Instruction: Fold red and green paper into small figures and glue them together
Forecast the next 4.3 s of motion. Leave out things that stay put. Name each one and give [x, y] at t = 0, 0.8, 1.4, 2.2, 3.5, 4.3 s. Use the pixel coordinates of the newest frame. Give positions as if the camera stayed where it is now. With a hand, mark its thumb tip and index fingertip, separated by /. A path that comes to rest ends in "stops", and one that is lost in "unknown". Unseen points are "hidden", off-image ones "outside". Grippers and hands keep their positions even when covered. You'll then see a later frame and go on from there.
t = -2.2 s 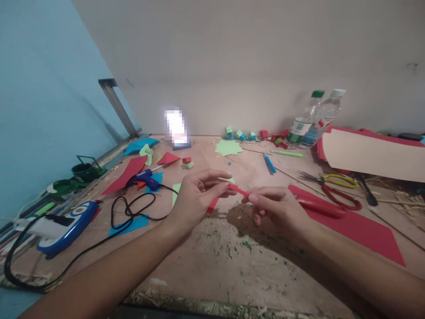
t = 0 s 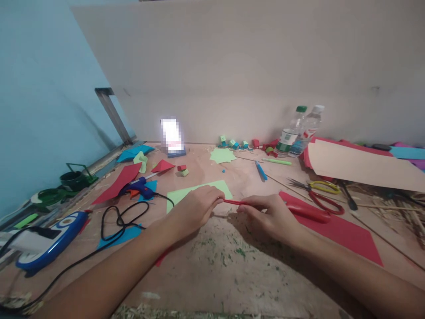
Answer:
red paper strip: [232, 202] [234, 209] [232, 218] [234, 215] [235, 211] [237, 205]
left hand: [221, 200]/[223, 204] [226, 208]/[224, 217] [230, 219]/[226, 227] [228, 213]/[225, 224] [234, 213]/[234, 224] [222, 188]/[220, 191]
right hand: [239, 206]/[237, 215] [239, 211]/[239, 223] [238, 220]/[239, 234] [238, 215]/[238, 228] [239, 209]/[236, 213] [246, 197]/[245, 198]

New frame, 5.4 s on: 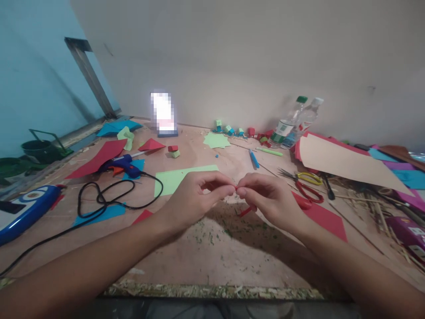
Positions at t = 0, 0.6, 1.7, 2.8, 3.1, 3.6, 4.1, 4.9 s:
red paper strip: [236, 189] [234, 195] [236, 193] [232, 200] stops
left hand: [236, 189]/[237, 193] [234, 196]/[237, 200] [235, 199]/[241, 199] [234, 206]/[234, 203] [237, 210]/[232, 206] [233, 207]/[233, 202] [233, 210]/[234, 203] [232, 206]/[231, 204]
right hand: [235, 189]/[236, 194] [236, 197]/[234, 200] [240, 197]/[234, 201] [239, 199]/[236, 203] [238, 203]/[233, 208] [237, 201]/[234, 205] [234, 202]/[233, 206] [237, 204]/[229, 207]

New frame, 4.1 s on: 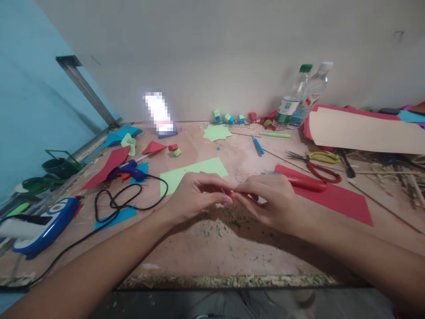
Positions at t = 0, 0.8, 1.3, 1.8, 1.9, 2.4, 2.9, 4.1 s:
red paper strip: [232, 193] [232, 195] [232, 194] [233, 191] [234, 191] [231, 185] [232, 184] [232, 189]
left hand: [236, 202]/[235, 195] [233, 197]/[232, 196] [234, 198]/[232, 196] [237, 191]/[231, 192] [239, 191]/[232, 192] [236, 188]/[229, 187] [236, 191]/[235, 186] [233, 190]/[233, 193]

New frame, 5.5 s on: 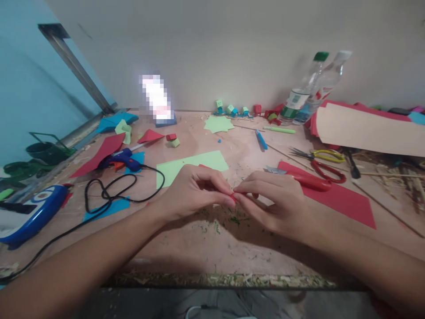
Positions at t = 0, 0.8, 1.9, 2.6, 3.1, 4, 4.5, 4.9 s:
red paper strip: [234, 198] [234, 192] [234, 194] [235, 182] [235, 184] stops
left hand: [240, 207]/[233, 201] [236, 198]/[233, 193] [238, 198]/[232, 195] [232, 185]/[236, 185] [236, 190]/[240, 187] [232, 187]/[235, 187] [230, 189]/[235, 188] [235, 191]/[238, 187]
right hand: [236, 195]/[234, 199] [243, 194]/[230, 200] [238, 196]/[234, 202] [244, 189]/[235, 194] [242, 188]/[237, 192] [244, 186]/[236, 188] [243, 186]/[234, 186] [243, 186]/[234, 190]

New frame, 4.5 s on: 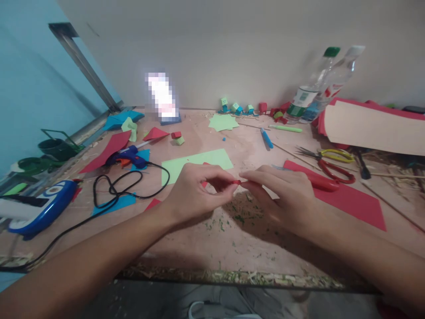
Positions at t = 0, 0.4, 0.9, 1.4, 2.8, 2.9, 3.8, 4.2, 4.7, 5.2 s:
red paper strip: [238, 183] [238, 182] [240, 181] [238, 190] [240, 194] [240, 195] [238, 190] stops
left hand: [236, 187]/[241, 186] [241, 189]/[245, 185] [239, 185]/[245, 184] [238, 188]/[243, 189] [241, 200]/[237, 193] [241, 199]/[238, 193] [239, 192]/[239, 190] stops
right hand: [249, 184]/[240, 183] [249, 184]/[241, 188] [248, 183]/[240, 185] [249, 188]/[239, 193] [245, 191]/[238, 197] [245, 191]/[239, 197] [248, 191]/[236, 197] [240, 194]/[235, 198] [243, 191]/[239, 197] [241, 193]/[240, 199]

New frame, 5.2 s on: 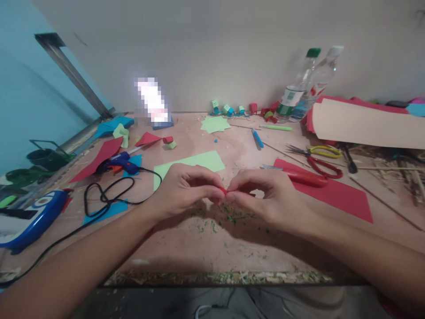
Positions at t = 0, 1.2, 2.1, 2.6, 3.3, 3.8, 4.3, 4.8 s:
red paper strip: [225, 191] [224, 179] [229, 184] [226, 185] [227, 185] [226, 187] [227, 179] [230, 184]
left hand: [225, 195]/[224, 193] [227, 187]/[228, 179] [228, 186]/[231, 185] [230, 192]/[233, 185] [230, 192]/[233, 189] [232, 196]/[227, 191] [228, 186]/[228, 181] [229, 190]/[231, 189]
right hand: [227, 193]/[227, 200] [232, 189]/[223, 193] [237, 186]/[230, 189] [236, 186]/[227, 190] [230, 186]/[224, 190] [232, 185]/[229, 189] [234, 181]/[228, 187] [236, 181]/[232, 185]

